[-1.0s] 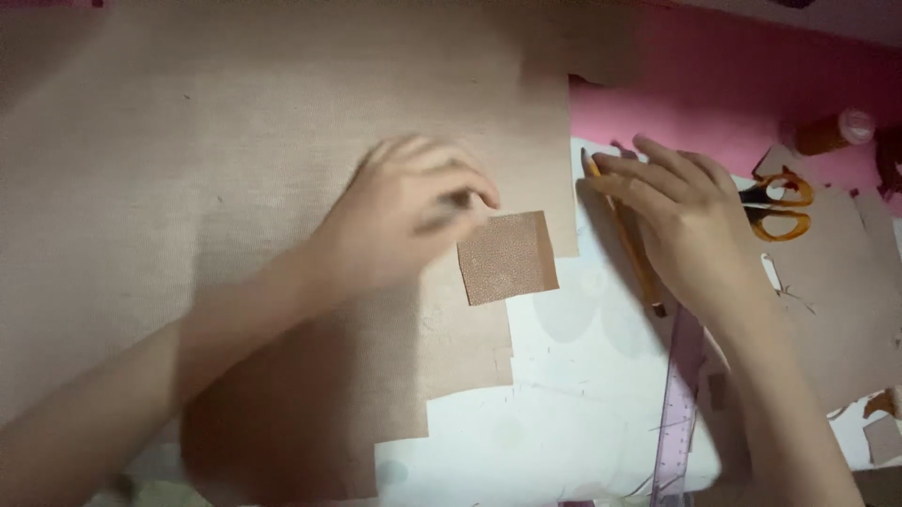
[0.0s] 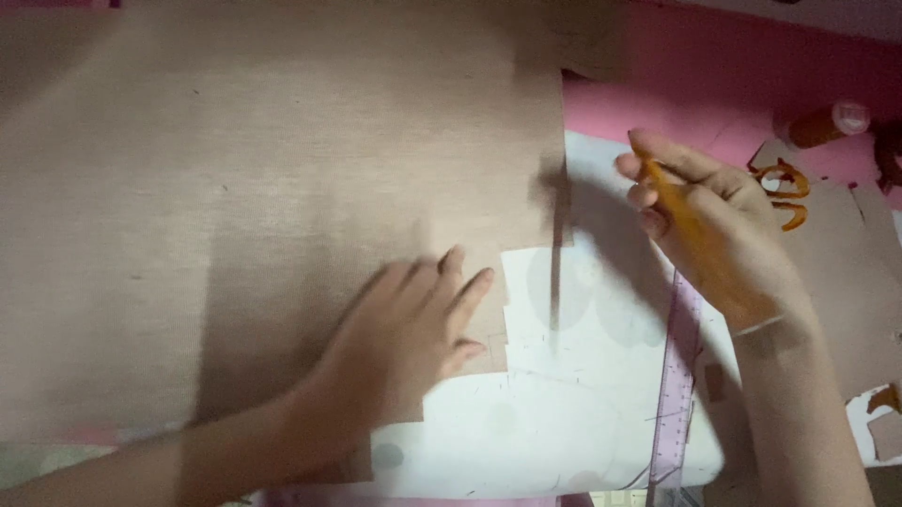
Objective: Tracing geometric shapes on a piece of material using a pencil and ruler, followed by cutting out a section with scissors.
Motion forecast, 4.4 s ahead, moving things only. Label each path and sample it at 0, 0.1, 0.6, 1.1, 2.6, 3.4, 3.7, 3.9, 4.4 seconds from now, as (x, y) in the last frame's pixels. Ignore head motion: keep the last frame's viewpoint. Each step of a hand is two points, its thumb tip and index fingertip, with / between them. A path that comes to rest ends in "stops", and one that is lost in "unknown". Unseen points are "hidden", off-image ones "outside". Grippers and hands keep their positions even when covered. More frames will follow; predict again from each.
yellow pencil: (691, 232) (749, 164) (654, 223) (566, 237) (599, 261) (607, 272) (608, 271) (607, 264) (599, 248)
small square of brown leather: (468, 299) (488, 300) (499, 249) (461, 193) (496, 255) stops
left hand: (482, 355)/(493, 275) (491, 349)/(506, 282) (504, 260)/(497, 201) (446, 165)/(470, 133) (458, 273)/(479, 231) (455, 277)/(484, 226) (453, 276)/(483, 226) (454, 277)/(485, 226) (464, 286)/(482, 230)
right hand: (649, 187)/(628, 144) (652, 192)/(634, 151) (566, 177)/(555, 180) (497, 226)/(518, 192) (505, 222)/(545, 250) (508, 252)/(550, 269) (509, 249)/(549, 268) (507, 254)/(552, 271) (506, 220)/(538, 254)

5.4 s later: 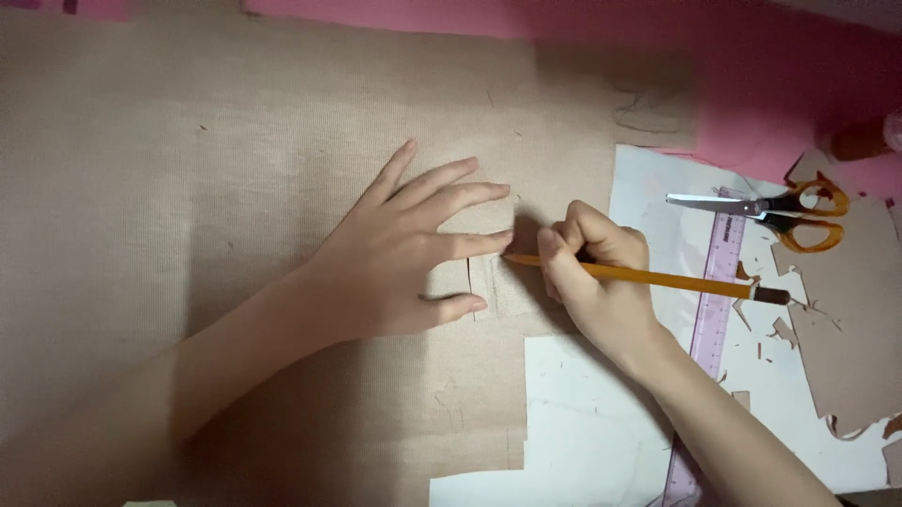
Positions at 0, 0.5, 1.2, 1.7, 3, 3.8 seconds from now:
yellow pencil: (645, 277) (664, 278) (677, 257) (673, 252) (686, 247) (677, 250)
right hand: (547, 234)/(586, 270) (558, 240)/(597, 277) (565, 236)/(609, 271) (568, 246)/(606, 272) (577, 236)/(614, 271) (563, 233)/(600, 275)

